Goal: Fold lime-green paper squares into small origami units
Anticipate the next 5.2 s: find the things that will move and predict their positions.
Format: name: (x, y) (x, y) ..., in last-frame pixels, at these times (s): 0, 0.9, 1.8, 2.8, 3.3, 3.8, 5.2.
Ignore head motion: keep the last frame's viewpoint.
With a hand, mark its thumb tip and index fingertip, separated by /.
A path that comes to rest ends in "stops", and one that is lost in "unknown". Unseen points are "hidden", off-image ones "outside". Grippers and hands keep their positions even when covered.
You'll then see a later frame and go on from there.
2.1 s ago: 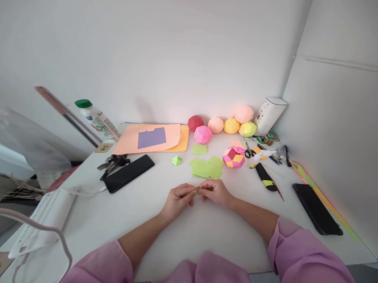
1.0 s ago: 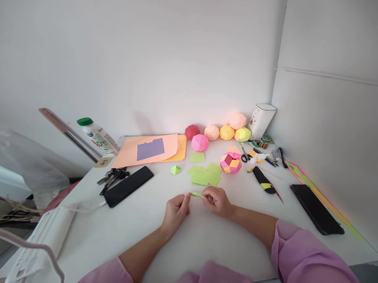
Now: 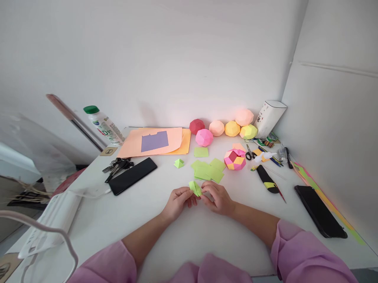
left hand: (194, 190)/(195, 201) (198, 193)/(199, 200) (197, 190)/(193, 199) (197, 194)/(201, 193) (201, 195)/(202, 193) (197, 188)/(199, 196) (201, 194)/(202, 196)
right hand: (204, 196)/(203, 195) (201, 194)/(201, 194) (201, 197)/(197, 201) (199, 194)/(201, 193) (201, 191)/(203, 195) stops

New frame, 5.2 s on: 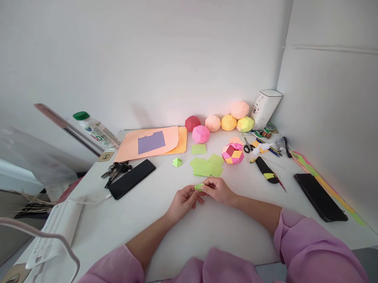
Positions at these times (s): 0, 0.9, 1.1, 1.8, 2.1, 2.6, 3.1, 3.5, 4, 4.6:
left hand: (201, 190)/(203, 192) (200, 191)/(201, 195) (201, 191)/(201, 194) (200, 188)/(198, 194) (199, 189)/(198, 197) (199, 192)/(198, 199) (196, 187)/(194, 195) (198, 188)/(194, 195) (193, 183)/(195, 190) (198, 190)/(200, 185)
right hand: (200, 188)/(204, 191) (200, 190)/(205, 193) (202, 190)/(209, 194) (202, 192)/(205, 191) (202, 191)/(207, 191) (203, 195)/(205, 194) (206, 190)/(208, 190) (201, 190)/(206, 191) stops

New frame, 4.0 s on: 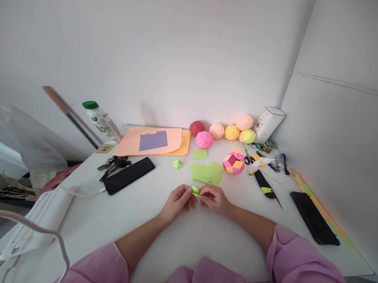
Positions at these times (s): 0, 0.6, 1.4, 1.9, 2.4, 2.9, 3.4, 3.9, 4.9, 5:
left hand: (193, 188)/(192, 195) (197, 196)/(198, 191) (194, 199)/(196, 192) (195, 197)/(196, 188) (195, 193)/(192, 201) (194, 193)/(197, 191) (193, 195)/(198, 187) (195, 198)/(197, 186) (195, 194)/(199, 187) (195, 192)/(198, 187)
right hand: (200, 197)/(201, 198) (199, 196)/(202, 196) (202, 201)/(202, 200) (199, 194)/(199, 193) (201, 203)/(197, 198) (199, 200)/(195, 198) (198, 199)/(198, 201) (198, 200)/(199, 194) (203, 196)/(195, 192) (202, 197)/(195, 195)

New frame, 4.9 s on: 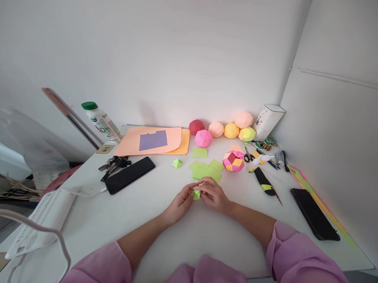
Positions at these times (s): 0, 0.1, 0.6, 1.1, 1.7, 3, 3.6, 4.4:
folded lime-green origami unit: (197, 194) (196, 195) (196, 191) (196, 188) (186, 180) (177, 165) stops
left hand: (195, 192)/(199, 185) (195, 190)/(198, 185) (190, 186)/(195, 187) (190, 185)/(190, 190) (191, 237)/(199, 199) (189, 233)/(198, 201) unknown
right hand: (203, 194)/(195, 190) (202, 194)/(195, 193) (200, 192)/(197, 192) (201, 188)/(202, 190) (193, 177)/(192, 179) (204, 184)/(203, 175) (208, 180)/(206, 179) (209, 174)/(208, 175)

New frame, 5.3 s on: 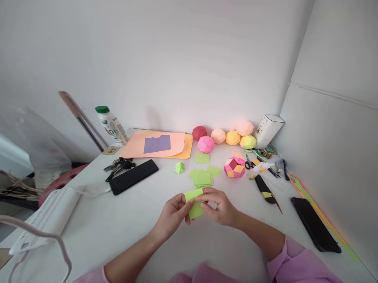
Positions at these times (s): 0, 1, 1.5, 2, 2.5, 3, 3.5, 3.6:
left hand: (194, 199)/(190, 209) (199, 203)/(198, 206) (198, 202)/(196, 207) (198, 204)/(196, 210) stops
right hand: (204, 205)/(195, 203) (200, 201)/(198, 198) (199, 199)/(200, 202) (199, 200)/(201, 203) (199, 200)/(201, 204) (199, 201)/(200, 205) (198, 203)/(202, 207) (199, 202)/(203, 208)

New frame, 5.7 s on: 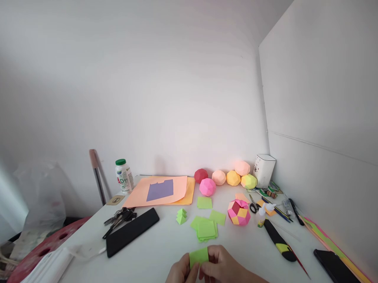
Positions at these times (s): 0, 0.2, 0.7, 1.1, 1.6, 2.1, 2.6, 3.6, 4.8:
right hand: (202, 269)/(201, 273) (203, 270)/(201, 275) (208, 262)/(209, 267) (200, 264)/(211, 271) (202, 259)/(198, 262) (202, 257)/(197, 250) (203, 256)/(198, 249) (203, 269)/(197, 263) (202, 259)/(204, 262)

